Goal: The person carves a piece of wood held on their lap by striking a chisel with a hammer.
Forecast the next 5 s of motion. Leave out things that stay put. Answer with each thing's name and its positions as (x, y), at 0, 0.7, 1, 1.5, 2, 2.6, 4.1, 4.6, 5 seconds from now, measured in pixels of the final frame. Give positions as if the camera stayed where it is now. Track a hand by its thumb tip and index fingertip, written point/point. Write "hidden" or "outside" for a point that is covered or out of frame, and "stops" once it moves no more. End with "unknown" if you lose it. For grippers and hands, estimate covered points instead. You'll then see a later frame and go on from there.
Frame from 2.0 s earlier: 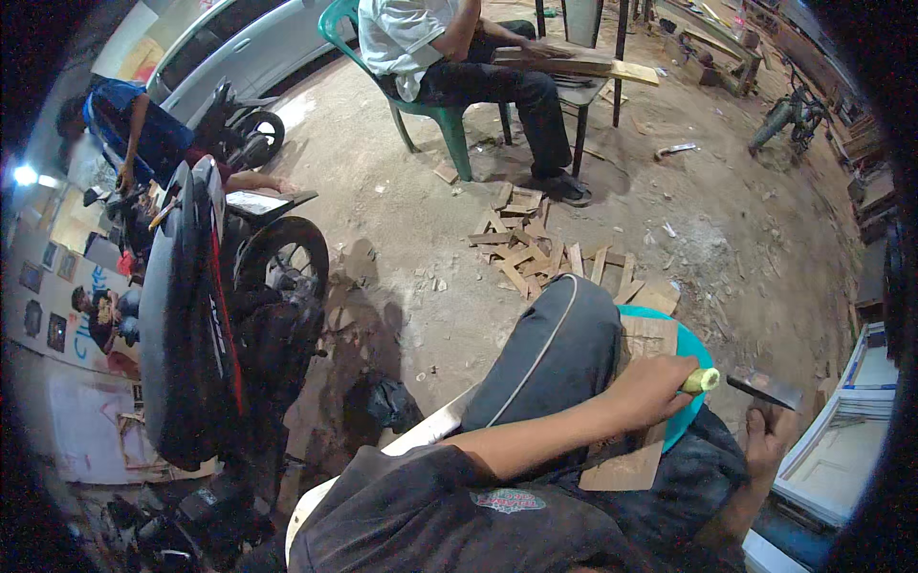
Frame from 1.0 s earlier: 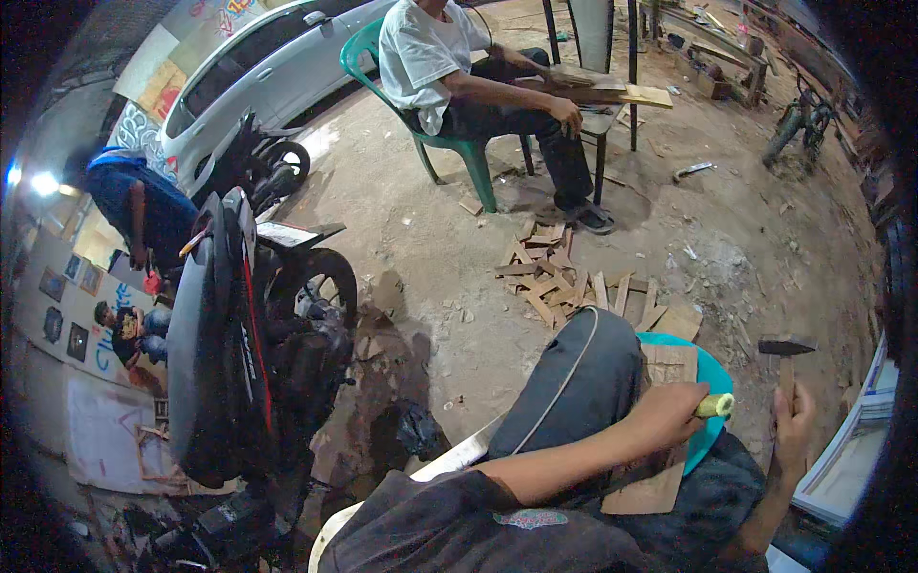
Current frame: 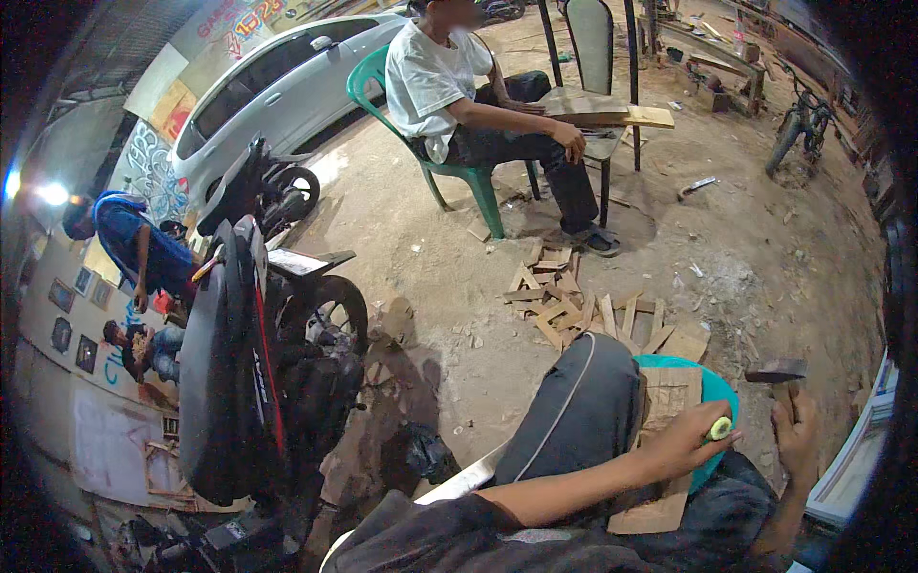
hammer with wooden handle: (783, 398) (806, 471) (824, 473) (846, 467) (779, 460) (829, 465) (790, 447) (801, 470) (833, 484)
left hand: (736, 437)/(720, 429) (728, 442)/(720, 431) (729, 446)/(722, 434) (726, 446)/(720, 432) (718, 451)/(720, 437) (720, 455)/(723, 436) (721, 451)/(721, 436) (724, 445)/(721, 433) (724, 444)/(721, 432)
right hand: (778, 409)/(787, 391) (790, 452)/(797, 436) (787, 449)/(793, 434) (804, 457)/(807, 445) (774, 458)/(777, 448) (819, 464)/(820, 457) (775, 480)/(771, 482) (788, 503)/(791, 489) (793, 522)/(801, 495)

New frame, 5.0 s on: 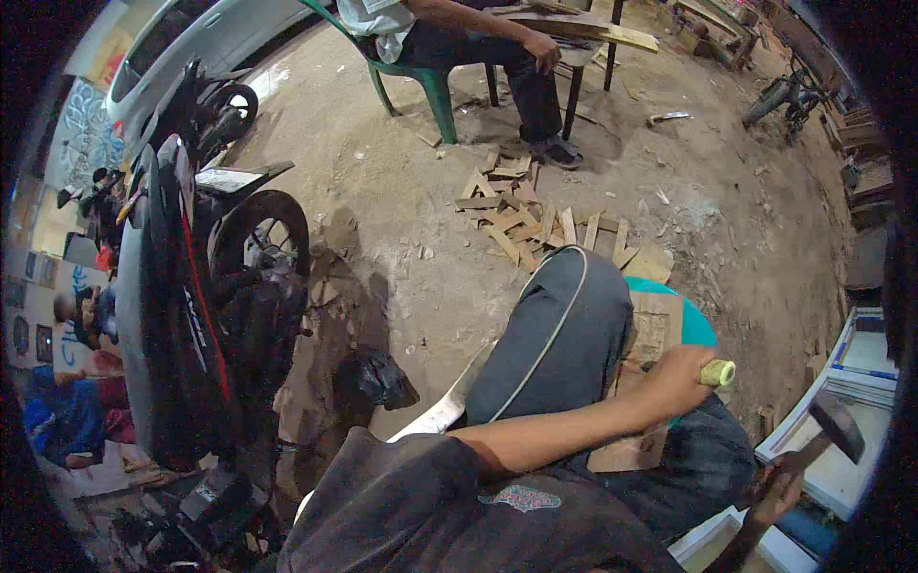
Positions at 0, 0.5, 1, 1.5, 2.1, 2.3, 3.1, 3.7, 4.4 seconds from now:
hammer with wooden handle: (812, 448) (782, 435) (764, 420) (768, 414) (754, 344) (754, 357) stops
right hand: (773, 478)/(779, 450) (767, 456)/(762, 455) (767, 459)/(775, 440) (763, 444)/(769, 427) (728, 364)/(730, 351) (729, 379)/(724, 370) (734, 385)/(723, 374) (736, 392)/(727, 373) (736, 392)/(725, 373)

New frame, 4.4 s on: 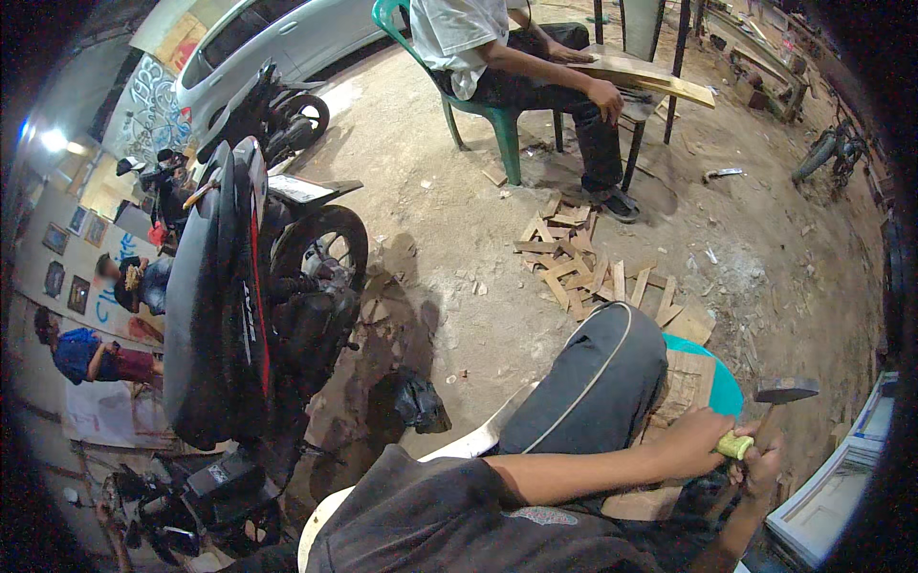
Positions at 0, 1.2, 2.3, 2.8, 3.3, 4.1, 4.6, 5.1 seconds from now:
hammer with wooden handle: (767, 423) (790, 474) (813, 466) (825, 478) hidden (773, 454) (812, 476) (808, 452)
chisel with yellow-green handle: (726, 444) (727, 440) (728, 439) (735, 431) (729, 435) (727, 427) (729, 433) (729, 421)
left hand: (718, 453)/(724, 434) (724, 450)/(729, 437) (722, 452)/(732, 432) (726, 451)/(737, 430) (728, 446)/(734, 430) (729, 434)/(730, 425) (725, 444)/(733, 427) (729, 434)/(733, 424)
right hand: (752, 452)/(745, 433) (789, 483)/(791, 471) (800, 478)/(809, 461) (810, 479)/(805, 478) (826, 485)/(821, 479) (776, 448)/(771, 462) (792, 474)/(792, 479) (788, 465)/(795, 457)

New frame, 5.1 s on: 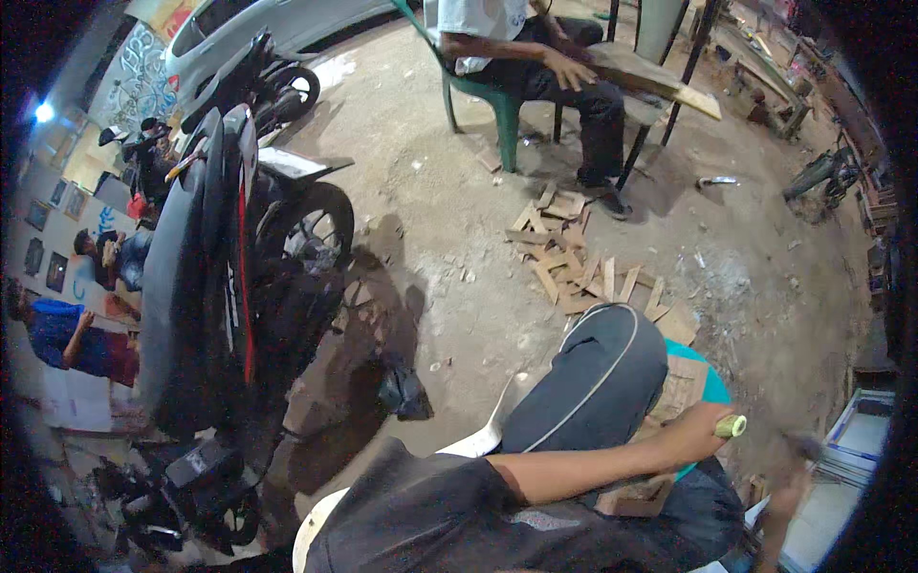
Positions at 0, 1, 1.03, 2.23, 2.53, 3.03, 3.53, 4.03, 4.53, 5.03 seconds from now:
hammer with wooden handle: (792, 461) (770, 475) (754, 471) (795, 534) (814, 485) (815, 494) (798, 513) (795, 497) (759, 473) (798, 469)
chisel with yellow-green handle: (723, 427) (716, 434) (711, 434) (719, 438) (719, 434) (717, 446) (717, 436) (712, 433) (716, 437) (708, 441)
right hand: (772, 471)/(778, 464) (763, 484)/(766, 476) (744, 481)/(751, 473) unknown

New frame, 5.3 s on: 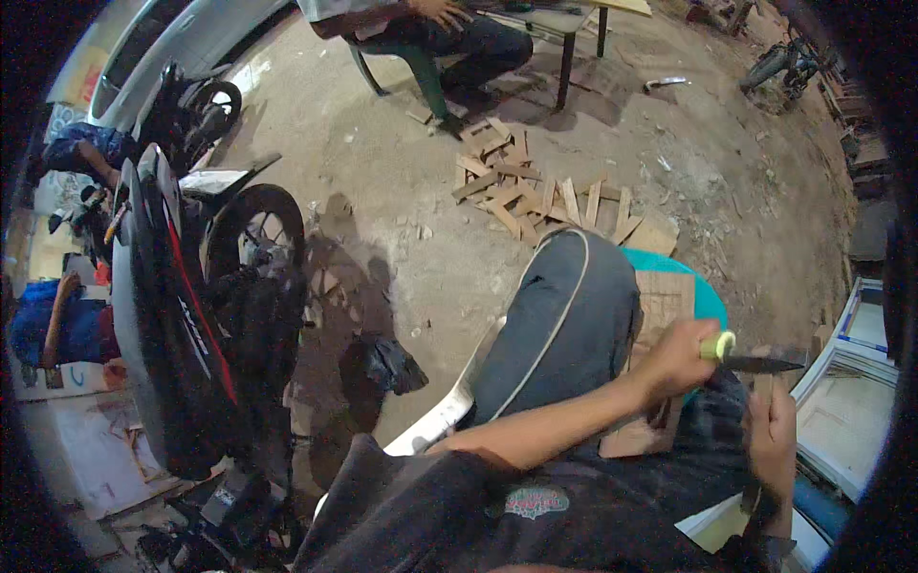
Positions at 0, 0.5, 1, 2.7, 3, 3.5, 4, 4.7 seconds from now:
hammer with wooden handle: (763, 393) (778, 388) (784, 369) (755, 328) (760, 332) (755, 405) (716, 400) (839, 455)
chisel with yellow-green handle: (709, 348) (712, 359) (706, 363) (721, 353) (710, 332) (705, 362) (688, 372) (692, 363)
left hand: (713, 363)/(712, 346) (711, 371)/(710, 354) (711, 372)/(710, 359) (683, 366)/(710, 305) (709, 353)/(712, 330) (706, 378)/(712, 358) (709, 378)/(714, 364) (698, 371)/(698, 360)
right hand: (777, 391)/(772, 384) (773, 392)/(778, 383) (769, 376)/(771, 360) (741, 331)/(733, 325) (751, 331)/(748, 321) (806, 424)/(794, 409) (738, 426)/(742, 402) (814, 468)/(822, 446)

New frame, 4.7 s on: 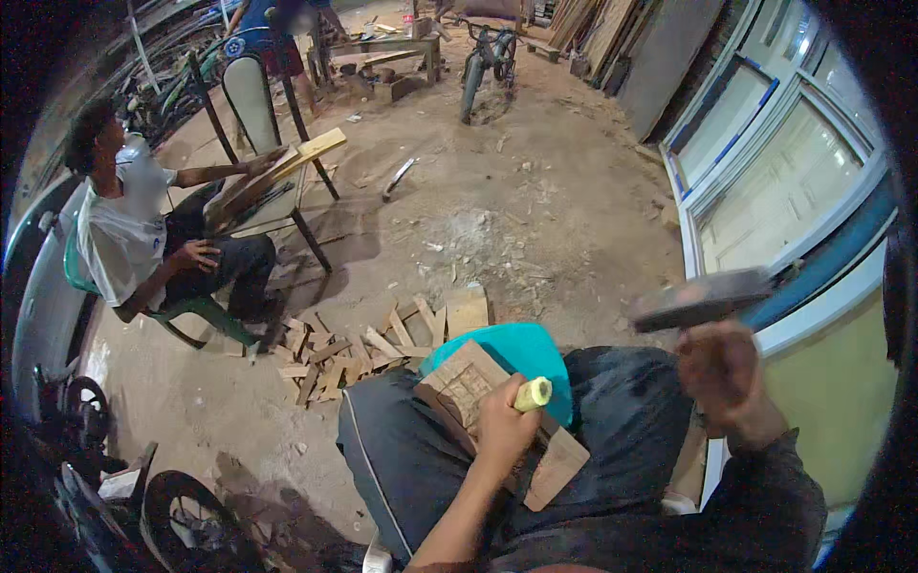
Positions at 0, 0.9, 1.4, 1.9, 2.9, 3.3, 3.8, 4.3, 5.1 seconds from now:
hammer with wooden handle: (706, 329) (533, 356) (563, 347) (539, 352) (656, 381) (664, 380) (669, 371) (590, 383) (629, 345)
chisel with yellow-green handle: (525, 400) (511, 402) (529, 391) (525, 374) (481, 372) (473, 371) (473, 363) (472, 361) (514, 369)
left hand: (536, 399)/(528, 393) (498, 431)/(482, 428) unknown
right hand: (685, 373)/(678, 347) (506, 394)/(518, 380) (530, 379)/(537, 367) (512, 385)/(522, 373) (647, 297)/(640, 313) (655, 292)/(657, 312) (663, 280)/(660, 298) (578, 352)/(553, 335) (631, 355)/(625, 324)

